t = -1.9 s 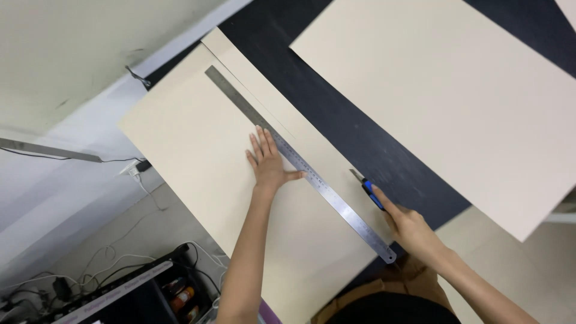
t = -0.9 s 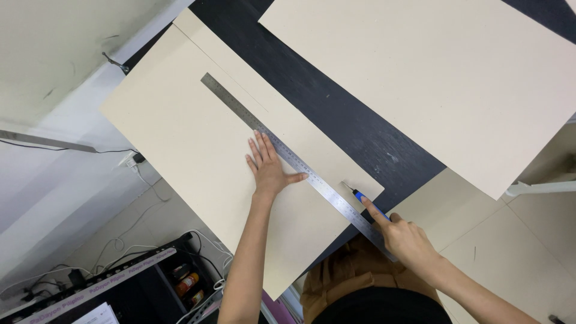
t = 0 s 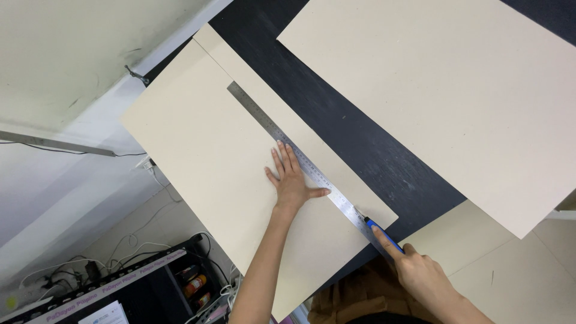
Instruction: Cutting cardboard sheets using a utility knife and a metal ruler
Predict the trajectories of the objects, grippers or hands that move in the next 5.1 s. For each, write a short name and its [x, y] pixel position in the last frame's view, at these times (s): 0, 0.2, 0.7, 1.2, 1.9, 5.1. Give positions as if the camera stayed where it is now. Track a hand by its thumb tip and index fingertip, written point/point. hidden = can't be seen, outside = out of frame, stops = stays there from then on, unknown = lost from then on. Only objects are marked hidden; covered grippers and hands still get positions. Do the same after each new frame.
blue utility knife: [380, 232] [377, 221] [295, 142] [406, 256] [310, 155] outside
beige cardboard sheet: [248, 176] [248, 176] [248, 176] [248, 176] [248, 176] [556, 138]
right hand: [399, 260]/[376, 227] [412, 237]/[372, 215] [314, 165]/[297, 142] [436, 294]/[405, 258] [322, 189]/[308, 151] outside

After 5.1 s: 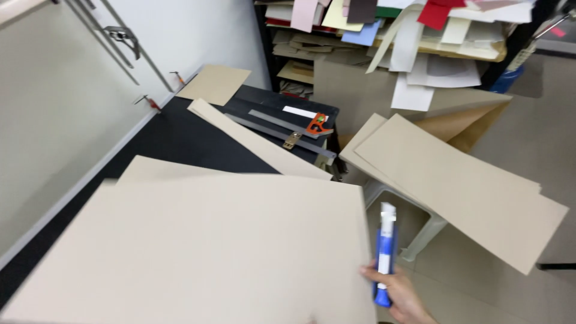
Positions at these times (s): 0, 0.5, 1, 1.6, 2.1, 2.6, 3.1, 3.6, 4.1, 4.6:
long steel ruler: hidden outside outside outside outside outside outside [73, 323] [71, 316] [74, 305]
blue utility knife: [385, 257] hidden hidden [273, 271] outside outside [119, 311] [84, 311] [87, 310] [102, 311]
beige cardboard sheet: [207, 257] [313, 212] [410, 171] hidden hidden hidden hidden hidden hidden hidden
beige cardboard sheet: [167, 168] [167, 168] [167, 168] [186, 247] outside outside outside stops

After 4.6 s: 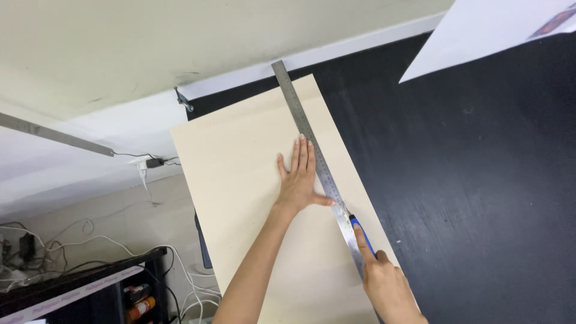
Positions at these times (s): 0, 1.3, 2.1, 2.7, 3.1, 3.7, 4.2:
blue utility knife: [360, 232] [357, 230] [327, 126] [301, 103] [368, 251] [296, 89] [297, 95]
left hand: [335, 206]/[309, 144] [335, 205]/[322, 144] [330, 204]/[309, 142] stops
right hand: [374, 268]/[360, 228] [372, 267]/[357, 227] [336, 150]/[326, 125] [305, 124]/[299, 100] [395, 277]/[368, 241] [305, 110]/[296, 90] [306, 113]/[298, 96]

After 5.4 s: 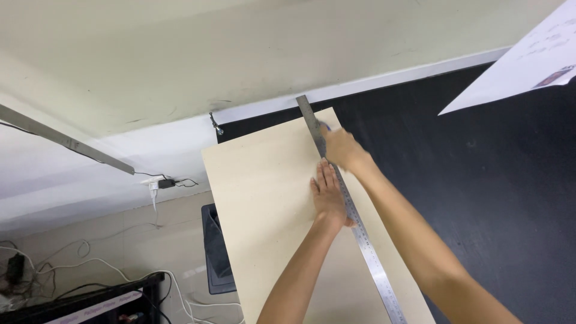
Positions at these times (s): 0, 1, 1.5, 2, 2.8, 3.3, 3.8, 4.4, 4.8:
long steel ruler: [351, 212] [357, 276] [367, 300] [370, 310] [374, 311] [378, 312] [382, 312] [385, 301] [390, 306]
blue utility knife: [324, 128] outside outside outside outside outside [390, 262] outside outside
beige cardboard sheet: [297, 225] [311, 282] [322, 298] stops
left hand: [352, 227]/[331, 168] [370, 308]/[345, 239] outside/[359, 272] outside/[363, 282] outside/[374, 278] outside/[373, 274] outside/[372, 275] outside/[375, 272] outside/[376, 272]
right hand: [329, 150]/[321, 132] outside outside outside outside outside [398, 293]/[389, 260] outside outside

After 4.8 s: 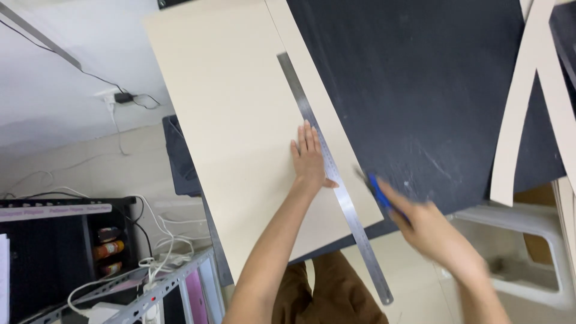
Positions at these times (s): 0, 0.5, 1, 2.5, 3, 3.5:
long steel ruler: [332, 174] [336, 176] [334, 173] [314, 154] stops
blue utility knife: [378, 192] [316, 105] [395, 249] [367, 166] [401, 170] [530, 166]
beige cardboard sheet: [256, 135] [256, 135] [256, 135] [256, 135] [264, 142] [271, 149]
narrow cardboard strip: hidden [314, 96] [314, 96] [325, 103] [357, 116] outside
right hand: [385, 212]/[371, 181] [325, 124]/[315, 106] [406, 263]/[388, 215] [355, 191]/[367, 188] [380, 196]/[402, 186] [521, 192]/[530, 183]

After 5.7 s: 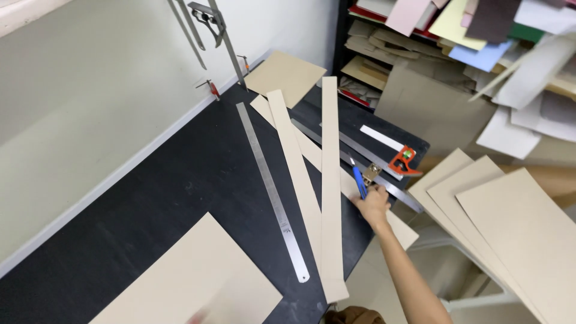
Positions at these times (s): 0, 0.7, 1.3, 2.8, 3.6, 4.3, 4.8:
blue utility knife: [358, 179] [341, 185] [376, 142] [375, 225] [234, 280] outside outside
beige cardboard sheet: [198, 283] [177, 309] stops
narrow cardboard strip: [301, 184] [302, 151] [296, 150] [296, 150] [296, 150] hidden hidden
narrow cardboard strip: [331, 184] [333, 171] [306, 150] [306, 150] [306, 150] hidden hidden
narrow cardboard strip: [315, 157] [289, 144] hidden hidden hidden hidden hidden
orange combination square: [389, 159] [389, 159] [391, 160] [330, 206] outside outside outside
left hand: [228, 293]/[232, 282] [337, 248]/[333, 236] [277, 284]/[274, 271] [344, 230]/[341, 223] outside outside outside
right hand: [350, 199]/[364, 194] [351, 210]/[347, 200] [373, 160]/[386, 156] [355, 237]/[361, 228] [218, 280]/[217, 279] outside outside

